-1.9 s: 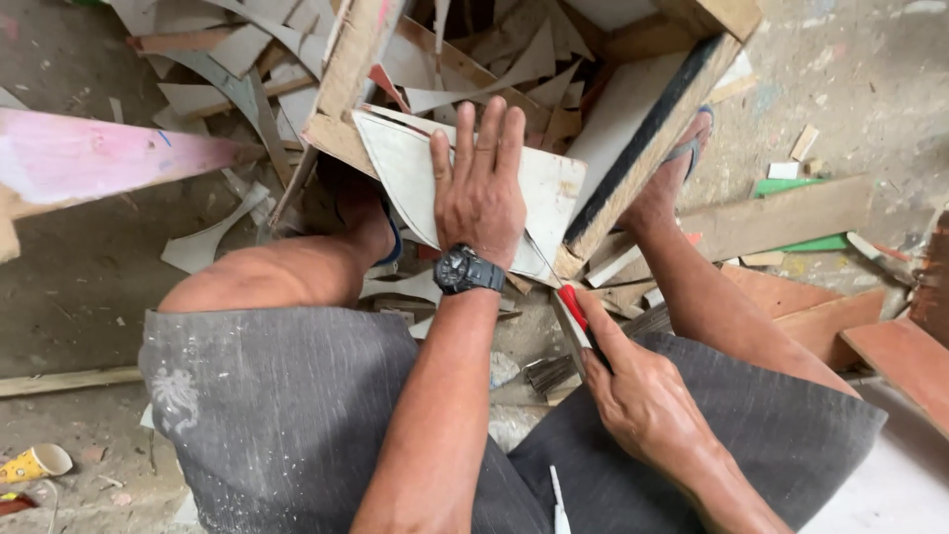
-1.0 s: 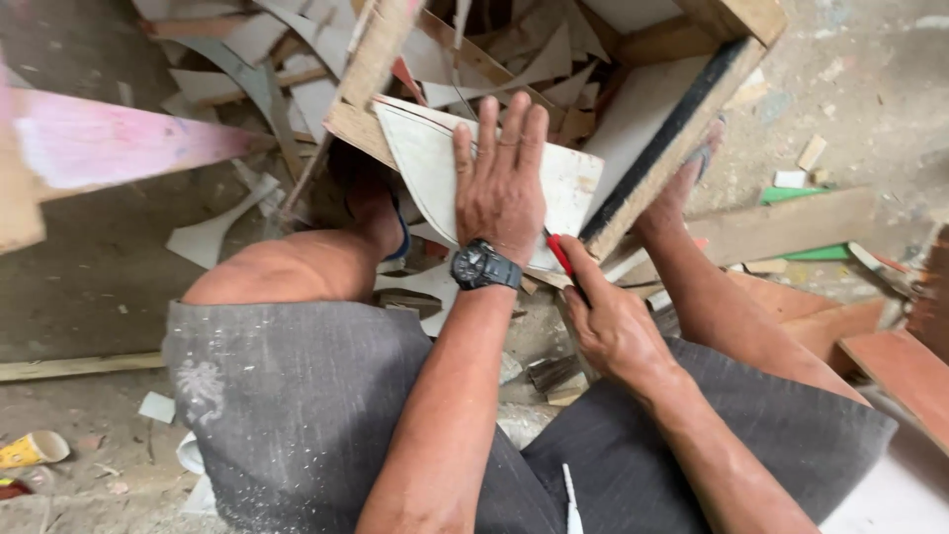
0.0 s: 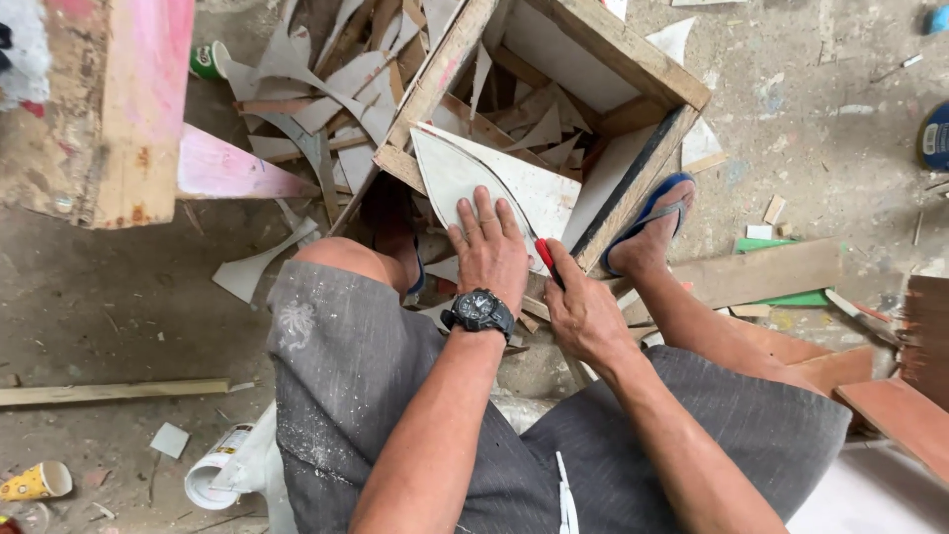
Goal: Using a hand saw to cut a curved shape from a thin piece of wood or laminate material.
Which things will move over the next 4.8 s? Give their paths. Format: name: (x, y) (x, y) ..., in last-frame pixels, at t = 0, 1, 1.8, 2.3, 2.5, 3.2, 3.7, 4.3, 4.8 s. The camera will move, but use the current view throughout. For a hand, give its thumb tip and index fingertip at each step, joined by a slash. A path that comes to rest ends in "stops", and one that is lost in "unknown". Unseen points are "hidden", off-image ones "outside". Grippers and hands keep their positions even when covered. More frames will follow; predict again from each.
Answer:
red-handled hand saw: (540, 243) (557, 281) (580, 312) (555, 277) (553, 282) (565, 285) (559, 282) (542, 258) (565, 280)
right hand: (542, 286)/(541, 238) (571, 326)/(565, 273) (599, 365)/(588, 310) (572, 321)/(560, 276) (564, 329)/(556, 278) (577, 329)/(568, 277) (571, 333)/(563, 279) (551, 302)/(547, 255) (575, 329)/(569, 277)

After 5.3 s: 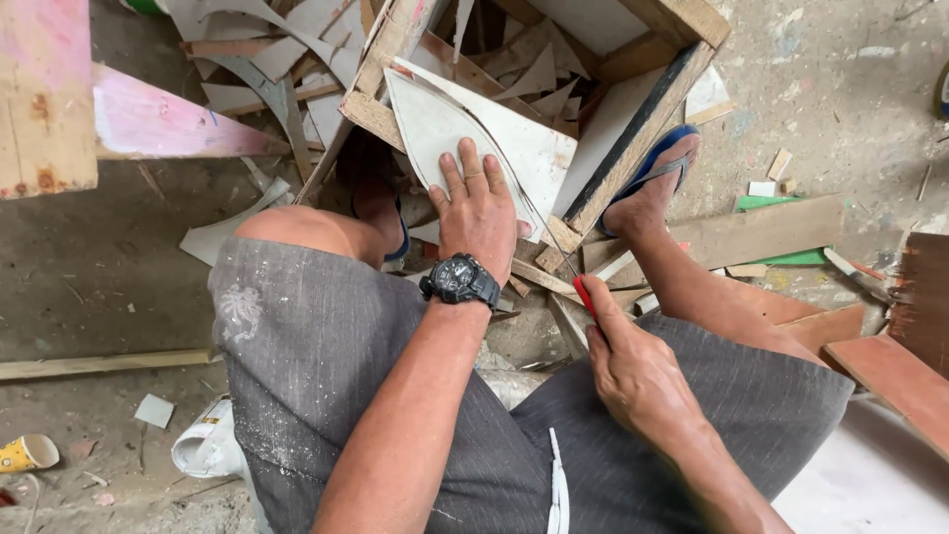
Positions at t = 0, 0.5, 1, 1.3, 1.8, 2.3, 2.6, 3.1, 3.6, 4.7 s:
red-handled hand saw: (577, 279) (596, 301) (543, 232) (540, 233) (605, 318) (547, 238) (545, 241) (541, 235) (568, 267) (536, 226)
right hand: (591, 334)/(585, 274) (617, 356)/(606, 296) (556, 276)/(551, 222) (552, 277)/(546, 221) (627, 382)/(617, 321) (558, 285)/(552, 229) (558, 293)/(554, 238) (552, 286)/(549, 229) (584, 319)/(580, 262) (550, 265)/(539, 219)

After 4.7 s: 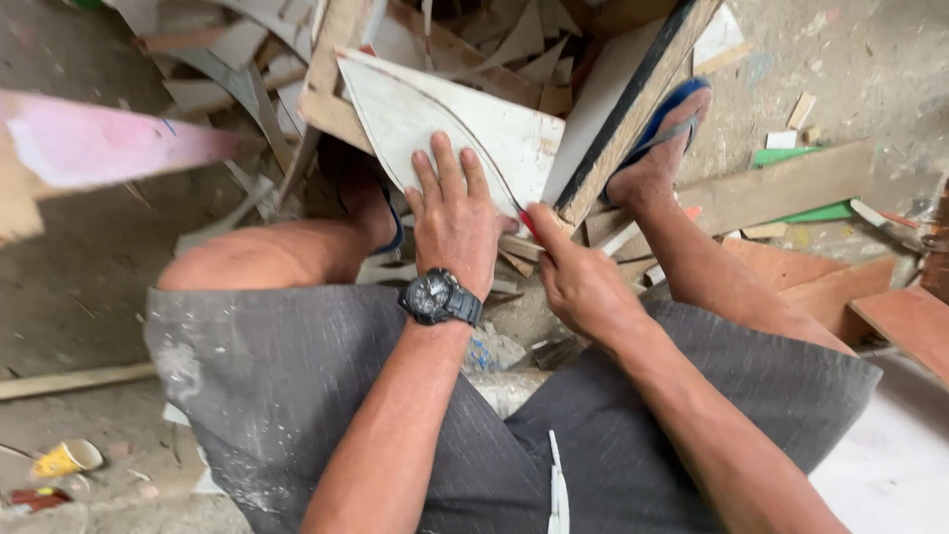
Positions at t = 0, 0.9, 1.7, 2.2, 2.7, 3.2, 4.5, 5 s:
red-handled hand saw: (525, 217) (564, 277) (560, 273) (550, 251) (529, 220) (532, 218) (560, 61) (671, 16)
white leaf-shaped laminate piece: (420, 135) (419, 139) (421, 138) (423, 135) (423, 135) (421, 135) (439, 144) (473, 152)
white curved triangular laminate offcut: (516, 136) (516, 136) (516, 136) (516, 136) (516, 136) (516, 136) (515, 146) (555, 139)
left hand: (506, 222)/(467, 151) (509, 221)/(464, 149) (507, 220)/(463, 149) (508, 222)/(462, 148) (506, 218)/(463, 146) (510, 220)/(463, 147) (482, 226)/(501, 161) (497, 220)/(550, 178)
right hand: (542, 258)/(528, 208) (580, 324)/(572, 269) (580, 320)/(567, 265) (567, 297)/(569, 277) (543, 264)/(557, 258) (545, 259)/(559, 253) (541, 147)/(565, 97) (597, 175)/(617, 114)

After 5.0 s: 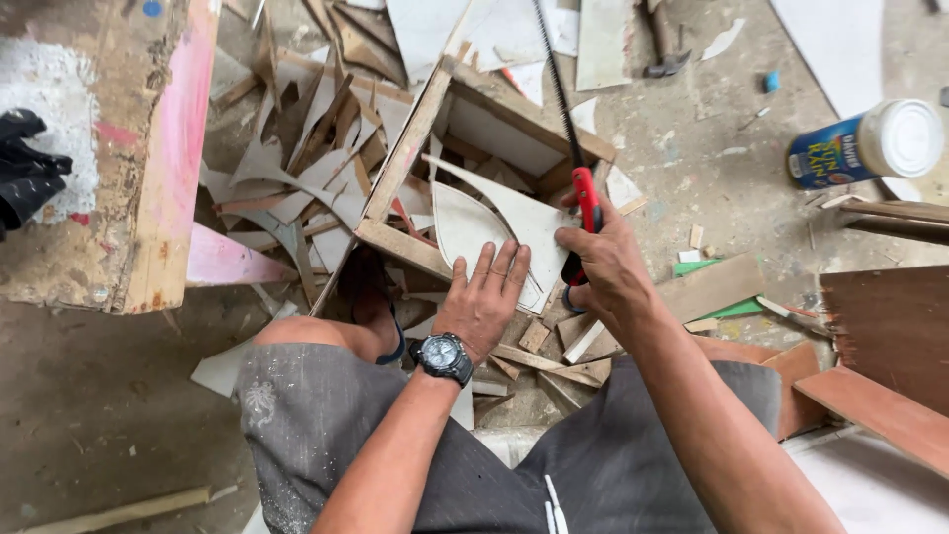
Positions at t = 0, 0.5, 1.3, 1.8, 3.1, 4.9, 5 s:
red-handled hand saw: (578, 160) outside (829, 300) (685, 322) (641, 300) hidden (928, 404)
white leaf-shaped laminate piece: (477, 242) (697, 304) (698, 367) (619, 366) (541, 317) (473, 286) (449, 307)
white curved triangular laminate offcut: (529, 223) (785, 246) (679, 397) (594, 422) (629, 428) hidden hidden
left hand: (495, 289)/(528, 251) (696, 377)/(782, 360) (700, 397)/(666, 361) (640, 379)/(618, 379) (637, 354)/(640, 342) (518, 292)/(518, 277) (531, 297)/(531, 282)
right hand: (556, 242)/(561, 209) (832, 301)/(876, 266) (786, 367)/(774, 318) (668, 389)/(683, 358) (649, 361)/(654, 347) unknown

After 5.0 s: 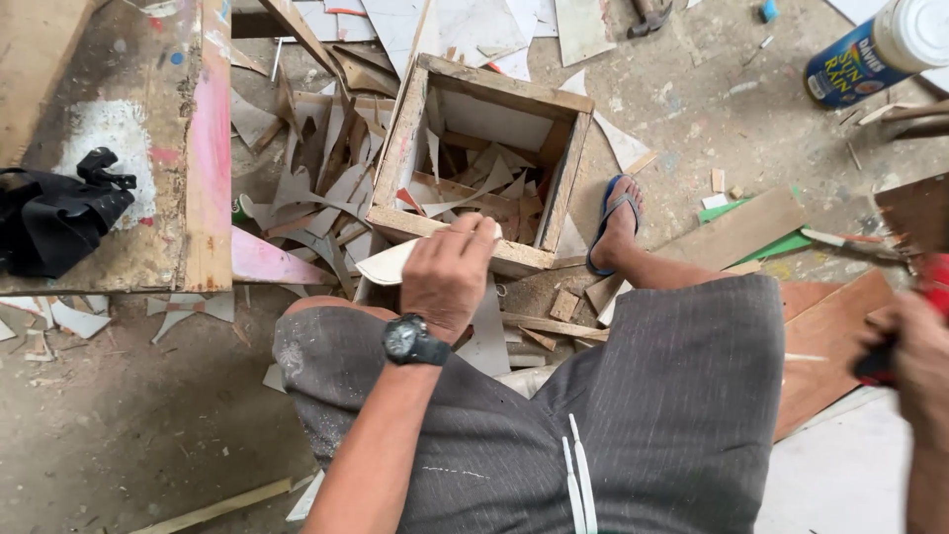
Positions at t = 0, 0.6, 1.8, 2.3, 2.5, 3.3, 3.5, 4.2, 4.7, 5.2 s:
red-handled hand saw: (931, 274) (589, 249) (563, 275) (571, 259) (560, 264) (521, 247) (496, 242) (501, 239) (517, 259) (448, 236)
white leaf-shaped laminate piece: (418, 255) (460, 249) (459, 258) (456, 269) (451, 291) (405, 284) (394, 287) (387, 269) (414, 284) (320, 268)
left hand: (491, 236)/(487, 221) (540, 268)/(532, 241) (535, 276)/(531, 252) (531, 265)/(526, 248) (529, 260)/(517, 245) (464, 230)/(451, 243) (449, 234)/(436, 250) (457, 226)/(446, 233) (480, 232)/(467, 239) (372, 203)/(362, 224)
right hand: (858, 288)/(871, 276) (590, 293)/(589, 285) (572, 309)/(575, 278) (578, 300)/(580, 267) (569, 302)/(571, 269) (532, 280)/(533, 258) (514, 272)/(511, 253) (510, 265)/(510, 262) (527, 281)/(529, 279) (460, 254)/(459, 250)

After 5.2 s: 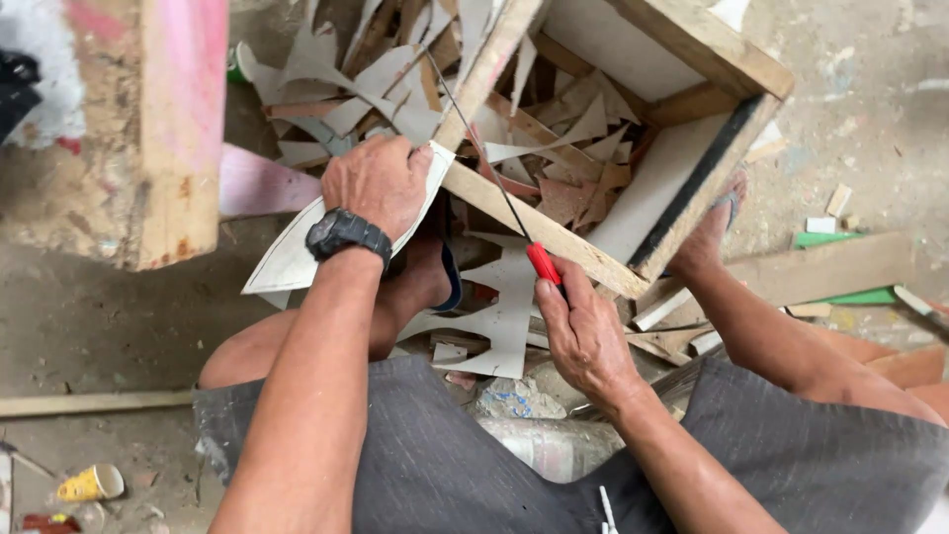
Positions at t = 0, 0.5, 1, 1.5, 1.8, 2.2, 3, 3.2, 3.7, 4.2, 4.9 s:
red-handled hand saw: (529, 242) (472, 208) (481, 213) (484, 211) (484, 217) (485, 216) (485, 212) (448, 176) (485, 205) (488, 224) (459, 189)
white leaf-shaped laminate piece: (338, 227) (345, 228) (335, 215) (331, 201) (329, 201) (330, 200) (329, 196) (326, 198) (329, 195) stops
right hand: (543, 281)/(537, 262) (481, 247)/(480, 231) (496, 248)/(494, 236) (500, 248)/(499, 237) (499, 251)/(501, 237) (499, 254)/(499, 242) (497, 246)/(500, 242) (464, 214)/(469, 216) (498, 237)/(499, 232) (504, 261)/(505, 247) (472, 221)/(473, 222)

